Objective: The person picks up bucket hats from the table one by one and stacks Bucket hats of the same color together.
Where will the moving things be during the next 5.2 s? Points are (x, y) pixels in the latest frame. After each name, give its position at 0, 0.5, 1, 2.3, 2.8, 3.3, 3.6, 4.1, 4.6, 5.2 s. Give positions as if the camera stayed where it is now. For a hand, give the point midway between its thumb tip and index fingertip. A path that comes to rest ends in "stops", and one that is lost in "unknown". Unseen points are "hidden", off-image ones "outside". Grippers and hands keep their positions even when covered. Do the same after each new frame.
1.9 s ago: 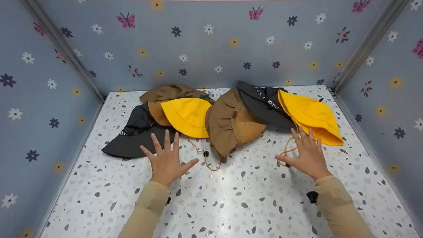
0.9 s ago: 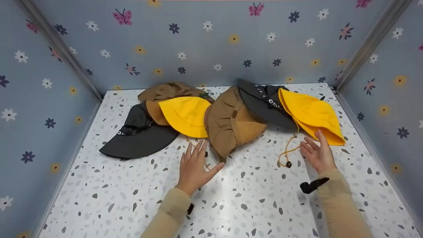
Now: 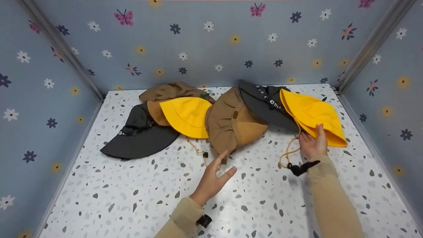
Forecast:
yellow bucket hat: (315, 115) (315, 115) (316, 114) (323, 112) (318, 107) (294, 113) (283, 116) (267, 121) (254, 124) (246, 125)
left hand: (227, 156) (229, 158) (232, 160) (231, 153) (229, 146) (226, 145) (223, 143) (223, 137) (222, 132) (218, 130)
right hand: (312, 122) (308, 125) (309, 122) (320, 121) (314, 119) (296, 127) (285, 131) (273, 138) (262, 140) (254, 142)

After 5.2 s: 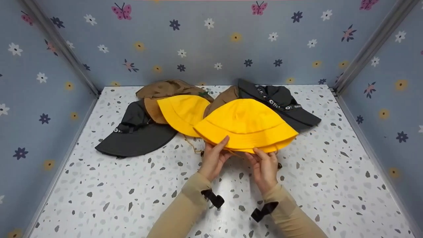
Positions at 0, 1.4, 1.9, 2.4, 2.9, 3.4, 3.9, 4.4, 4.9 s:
yellow bucket hat: (246, 124) (223, 132) (217, 132) (217, 139) (216, 141) (213, 148) (202, 154) (188, 161) (178, 169)
left hand: (217, 130) (200, 135) (193, 137) (193, 143) (190, 144) (172, 142) (158, 145) (140, 148) (129, 156)
right hand: (253, 142) (246, 150) (262, 142) (256, 140) (254, 143) (249, 149) (239, 155) (226, 163) (214, 167)

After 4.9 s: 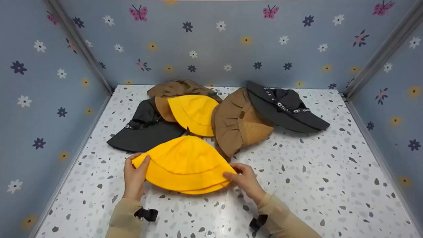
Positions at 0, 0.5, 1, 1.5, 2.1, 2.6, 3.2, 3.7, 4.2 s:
yellow bucket hat: (186, 165) (182, 171) (179, 174) (178, 175) (179, 175) (175, 173) stops
left hand: (139, 150) (140, 160) (139, 162) (144, 162) (150, 164) (171, 154) (212, 146) (221, 139) (222, 140)
right hand: (220, 166) (213, 168) (209, 173) stops

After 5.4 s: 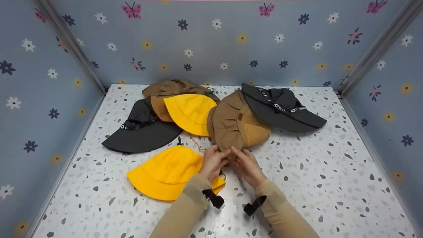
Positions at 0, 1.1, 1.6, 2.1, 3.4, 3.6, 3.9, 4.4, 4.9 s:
brown bucket hat with tan crown: (237, 125) (237, 126) (240, 126) (243, 127) (243, 134) (243, 133) (242, 134) (235, 130) (232, 128)
left hand: (224, 144) (228, 146) (219, 137) (217, 133) (213, 128) (216, 132) (215, 134) (211, 132) (210, 132)
right hand: (227, 145) (236, 138) (241, 136) (248, 132) (256, 140) (258, 142) (259, 141) (262, 138) (269, 134)

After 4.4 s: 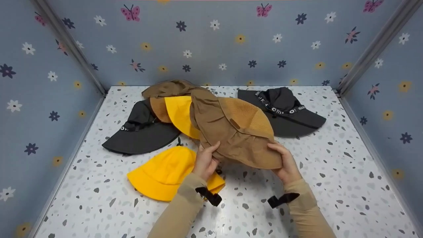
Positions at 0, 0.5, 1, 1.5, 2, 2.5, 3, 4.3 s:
brown bucket hat with tan crown: (234, 130) (232, 127) (235, 128) (239, 129) (247, 132) (253, 142) (256, 143) (273, 158)
left hand: (211, 133) (210, 132) (214, 134) (223, 138) (223, 135) (219, 134) (224, 139) (225, 139)
right hand: (261, 137) (269, 134) (257, 137) (258, 139) (266, 141) (276, 150) (280, 150) (299, 159)

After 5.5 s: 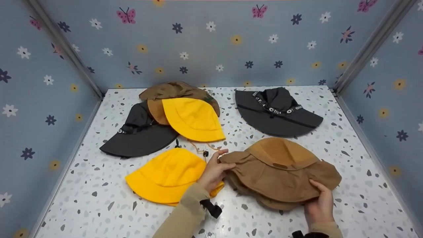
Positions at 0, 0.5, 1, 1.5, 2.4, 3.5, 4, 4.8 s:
brown bucket hat with tan crown: (280, 173) (279, 171) (276, 169) (274, 169) (273, 169) stops
left hand: (227, 154) (227, 156) (225, 157) (222, 156) (202, 140) unknown
right hand: (307, 172) (304, 172) (299, 174) (297, 173) (296, 172) (317, 175) (322, 161) (265, 127)

